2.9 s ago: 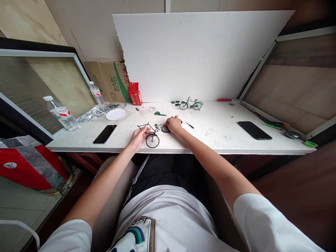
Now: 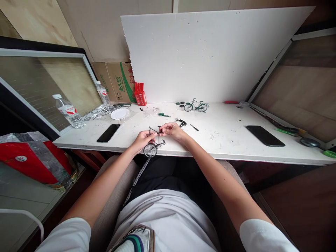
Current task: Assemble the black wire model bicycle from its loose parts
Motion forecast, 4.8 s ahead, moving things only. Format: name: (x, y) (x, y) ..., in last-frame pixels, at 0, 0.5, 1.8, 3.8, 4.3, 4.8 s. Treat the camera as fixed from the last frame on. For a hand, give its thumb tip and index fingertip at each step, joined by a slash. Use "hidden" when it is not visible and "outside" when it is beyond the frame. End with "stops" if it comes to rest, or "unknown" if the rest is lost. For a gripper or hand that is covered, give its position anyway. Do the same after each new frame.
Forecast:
black model bicycle frame with front wheel: (154, 142) (154, 142) (150, 143) (157, 139) stops

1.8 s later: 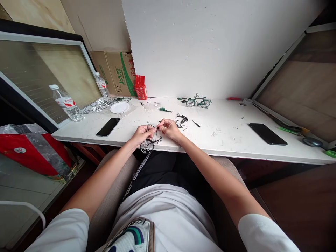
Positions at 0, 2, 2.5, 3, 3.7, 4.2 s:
black model bicycle frame with front wheel: (151, 138) (158, 134) (158, 134) (160, 133) (160, 128) (146, 118)
left hand: (158, 129)/(155, 132) (155, 124)/(156, 127) (155, 124)/(156, 127) (155, 124)/(156, 126) (154, 125)/(154, 124) (141, 120)/(140, 120)

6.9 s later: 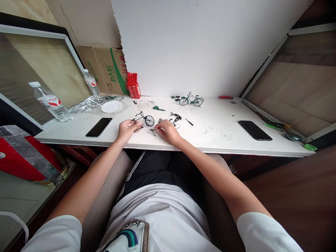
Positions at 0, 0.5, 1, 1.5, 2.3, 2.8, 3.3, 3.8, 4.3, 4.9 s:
black model bicycle frame with front wheel: (143, 118) (152, 121) (154, 121) (153, 122) (145, 125) stops
left hand: (142, 122)/(138, 123) (152, 126)/(150, 124) (155, 130)/(152, 126) (155, 131)/(153, 127) (140, 127)/(135, 126) (157, 131)/(157, 133) (157, 131)/(157, 133) (159, 133)/(158, 134) stops
right hand: (157, 129)/(155, 129) (162, 127)/(155, 128) (157, 128)/(153, 126) (155, 129)/(153, 128) (154, 127)/(154, 128) (155, 128)/(154, 127) (186, 118)/(181, 118) (182, 120)/(178, 119) (180, 121)/(178, 120) (179, 122)/(177, 122)

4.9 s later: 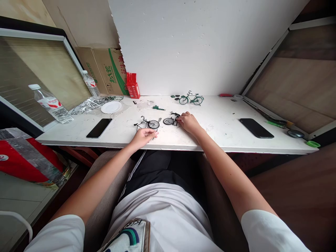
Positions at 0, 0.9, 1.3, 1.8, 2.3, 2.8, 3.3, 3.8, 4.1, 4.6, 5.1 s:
right hand: (179, 121)/(177, 121) (179, 119)/(180, 121) (163, 119)/(163, 122) (159, 123)/(159, 126) (160, 123)/(159, 126) (160, 123)/(160, 127) (159, 125)/(160, 127) stops

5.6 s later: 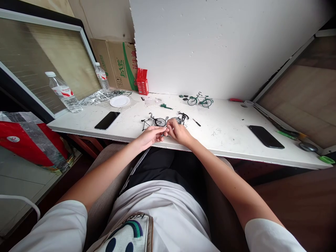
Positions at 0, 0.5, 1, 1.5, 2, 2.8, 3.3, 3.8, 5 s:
right hand: (168, 127)/(167, 125) (166, 126)/(166, 127) (170, 125)/(168, 126) (173, 131)/(171, 133) (169, 124)/(170, 126) (167, 122)/(167, 125) stops

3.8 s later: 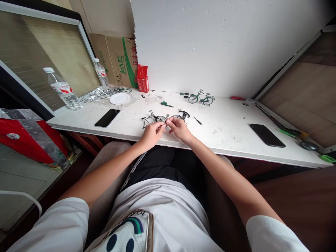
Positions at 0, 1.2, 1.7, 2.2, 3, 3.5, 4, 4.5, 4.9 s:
left hand: (166, 126)/(167, 127) (167, 125)/(166, 132) (169, 124)/(168, 131) (169, 123)/(166, 132) (167, 124)/(165, 133) (170, 124)/(168, 131) (170, 127)/(168, 131) (173, 129)/(173, 133) (173, 129)/(173, 133)
right hand: (166, 120)/(166, 125) (167, 118)/(166, 123) (168, 119)/(167, 123) (168, 119)/(167, 123) (166, 120)/(165, 124) (168, 121)/(167, 128) (167, 122)/(166, 127) (171, 125)/(167, 126) (171, 125)/(167, 125)

